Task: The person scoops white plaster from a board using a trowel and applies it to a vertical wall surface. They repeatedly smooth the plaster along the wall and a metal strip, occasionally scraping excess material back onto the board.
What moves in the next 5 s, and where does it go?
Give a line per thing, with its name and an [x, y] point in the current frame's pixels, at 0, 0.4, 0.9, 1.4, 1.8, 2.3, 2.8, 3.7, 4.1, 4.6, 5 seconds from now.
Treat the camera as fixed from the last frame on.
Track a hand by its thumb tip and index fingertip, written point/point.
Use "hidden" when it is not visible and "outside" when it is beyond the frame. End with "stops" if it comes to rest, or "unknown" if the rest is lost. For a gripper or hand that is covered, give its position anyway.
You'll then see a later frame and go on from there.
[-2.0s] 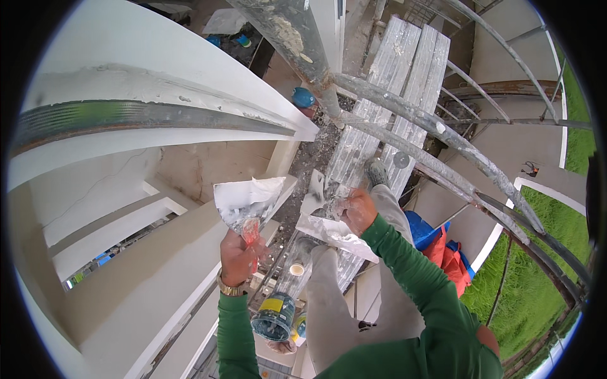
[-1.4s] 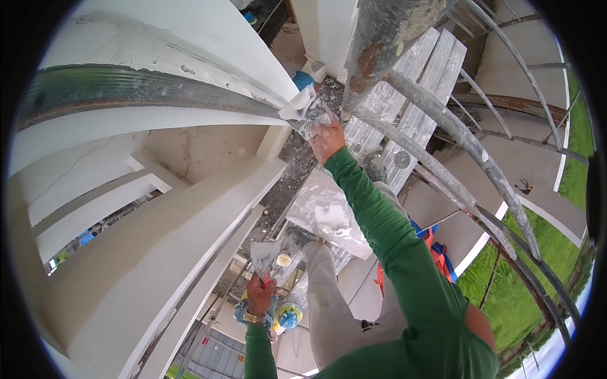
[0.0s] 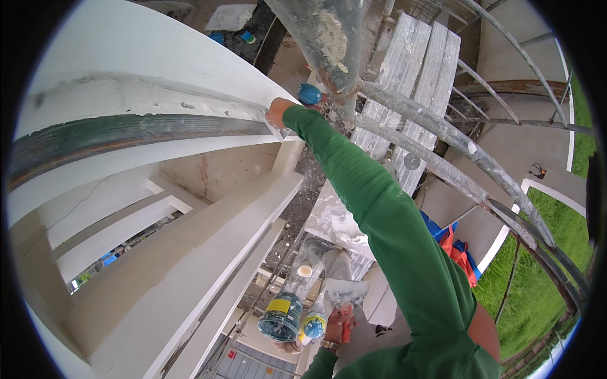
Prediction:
wide putty knife with orange handle: [346, 298] [355, 300] [353, 298] [348, 292] [289, 272] [309, 275] [314, 285] [320, 276] [318, 277] [322, 277] [325, 272]
small metal plaster scraper: [272, 123] [258, 120] [218, 116] [160, 108] [305, 270] [328, 272] [337, 248] [359, 214] [377, 232] [363, 225] [362, 224]
left hand: [351, 315]/[349, 305] [356, 316]/[356, 307] [356, 316]/[355, 307] [349, 310]/[348, 300] [289, 298]/[293, 285] [312, 300]/[317, 289] [311, 302]/[316, 293] [320, 292]/[321, 282] [318, 293]/[319, 285] [323, 293]/[323, 285] [327, 288]/[327, 280]
right hand: [273, 123]/[275, 121] [253, 112]/[255, 112] [204, 103]/[215, 101] [177, 103]/[182, 98] [339, 274]/[304, 276] [348, 273]/[329, 276] [349, 251]/[336, 248] [363, 220]/[361, 215] [378, 238]/[378, 232] [369, 229]/[367, 224] [365, 221]/[358, 216]

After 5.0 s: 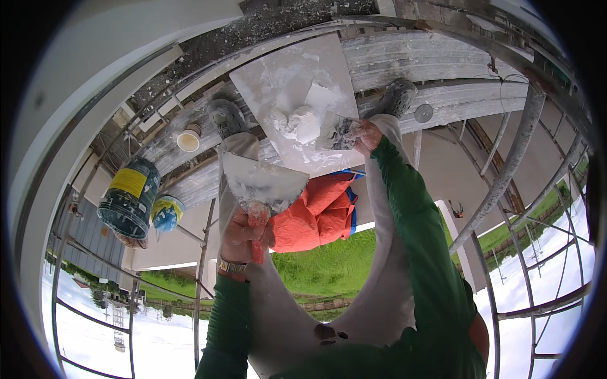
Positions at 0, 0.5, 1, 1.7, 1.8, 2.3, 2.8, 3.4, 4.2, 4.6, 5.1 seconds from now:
wide putty knife with orange handle: [262, 193] outside [477, 340] [257, 247] [254, 240] [259, 241] [256, 244] [244, 227] [395, 304] outside outside
small metal plaster scraper: [338, 133] outside [515, 240] outside hidden hidden outside [429, 201] hidden hidden hidden
left hand: [257, 232]/[260, 213] outside [433, 365]/[484, 329] [256, 275]/[252, 265] [251, 267]/[249, 259] [254, 270]/[250, 261] [253, 273]/[247, 264] [241, 259]/[239, 246] [399, 314]/[407, 299] outside outside
right hand: [348, 133]/[338, 117] outside [508, 257]/[521, 239] outside unknown

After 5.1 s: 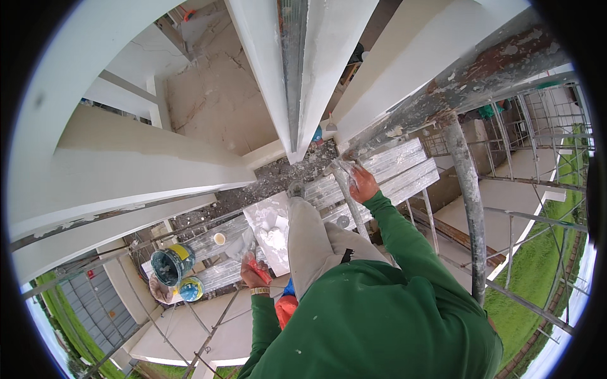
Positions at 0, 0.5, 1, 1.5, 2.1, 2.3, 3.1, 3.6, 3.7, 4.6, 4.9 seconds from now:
wide putty knife with orange handle: [243, 249] [257, 195] [247, 242] [259, 300] [292, 314] [304, 318] [307, 325] [323, 325] [324, 325] [324, 331] [322, 330]
small metal plaster scraper: [346, 170] [345, 166] [344, 163] [342, 156] [348, 153] [342, 153] [348, 150] stops
left hand: [244, 256]/[250, 255] [255, 202]/[258, 203] [244, 248]/[252, 248] [258, 301]/[264, 303] [296, 315]/[300, 315] [306, 318]/[309, 315] [315, 325]/[313, 322] [329, 328]/[329, 324] [332, 328]/[330, 325] [332, 333]/[333, 334] [335, 333]/[332, 329]

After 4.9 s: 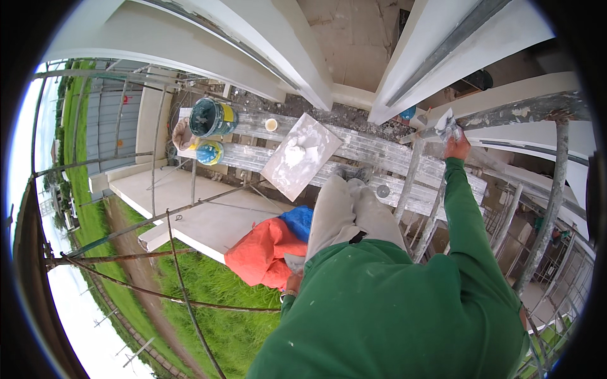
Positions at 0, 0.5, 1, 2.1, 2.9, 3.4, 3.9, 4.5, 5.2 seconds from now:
wide putty knife with orange handle: [295, 264] [292, 259] [271, 248] [337, 141] [359, 145] [360, 135] [301, 135] [312, 133] [274, 138]
small metal plaster scraper: [448, 126] [446, 124] [445, 126] [454, 141] [440, 131] [348, 103] [300, 144] [291, 144] [319, 107]
left hand: [303, 274]/[304, 270] [299, 264]/[297, 259] [277, 255]/[274, 249] [336, 149]/[335, 149] [359, 150]/[360, 151] [359, 141]/[361, 140] [309, 143]/[307, 137] [313, 143]/[316, 136] [273, 147]/[278, 143]
right hand: [451, 134]/[457, 127] [448, 135]/[454, 125] [447, 136]/[453, 127] [462, 150]/[469, 142] [412, 137]/[411, 125] [352, 100]/[345, 94] [305, 136]/[300, 136] [298, 147]/[296, 146] [327, 107]/[323, 103]

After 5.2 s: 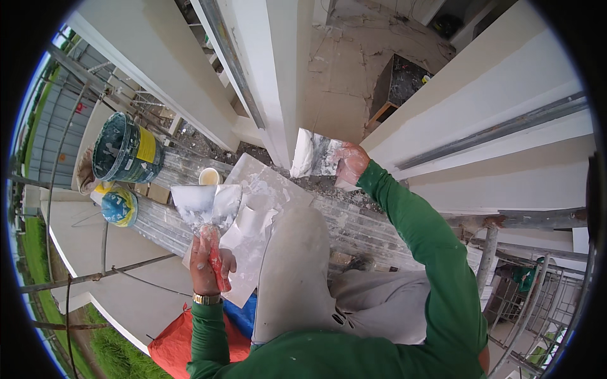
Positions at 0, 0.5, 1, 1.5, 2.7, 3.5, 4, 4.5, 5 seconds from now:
wide putty knife with orange handle: [207, 214] [375, 228] [423, 235] [401, 233] [403, 211] [319, 194] [329, 189] [351, 182] [384, 200]
small metal plaster scraper: [316, 154] [429, 242] [467, 237] [445, 254] [441, 248] [458, 163] [441, 157] [431, 178] [400, 215]
left hand: [203, 240]/[216, 231] [339, 253]/[363, 235] [395, 261]/[413, 241] [388, 249]/[403, 225] [390, 231]/[391, 215] [303, 215]/[301, 208] [315, 209]/[315, 203] [334, 199]/[335, 191] [372, 209]/[383, 189]
right hand: [333, 156]/[328, 146] [441, 280]/[437, 252] [457, 263]/[469, 240] [453, 272]/[455, 250] [440, 260]/[443, 248] [449, 162]/[458, 164] [439, 160]/[444, 155] [427, 180]/[434, 172] [409, 224]/[409, 216]

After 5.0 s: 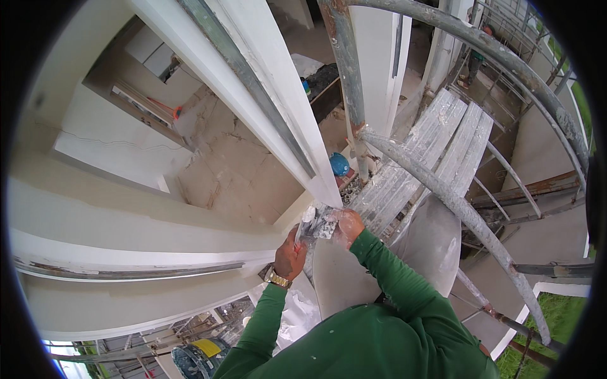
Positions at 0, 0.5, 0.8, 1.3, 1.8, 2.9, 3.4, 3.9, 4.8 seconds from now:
wide putty knife with orange handle: [300, 231] [293, 269] [259, 295] [274, 276] [260, 280] [261, 276] [264, 256] [280, 269] [279, 267]
small metal plaster scraper: [319, 222] [322, 175] [306, 154] [314, 164] [329, 173] [335, 137] [334, 135] [337, 137] [345, 132]
left hand: [301, 245]/[291, 228] [302, 283]/[298, 283] [267, 310]/[265, 310] [274, 290]/[271, 292] [267, 290]/[269, 289] [272, 287]/[275, 288] [280, 277]/[286, 277] [290, 288]/[294, 283] [298, 283]/[297, 281]
right hand: [331, 215]/[324, 213] [333, 179]/[331, 171] [306, 163]/[310, 151] [321, 171]/[315, 160] [338, 176]/[331, 171] [344, 140]/[332, 133] [345, 139]/[334, 132] [350, 139]/[335, 130] [345, 138]/[336, 131]

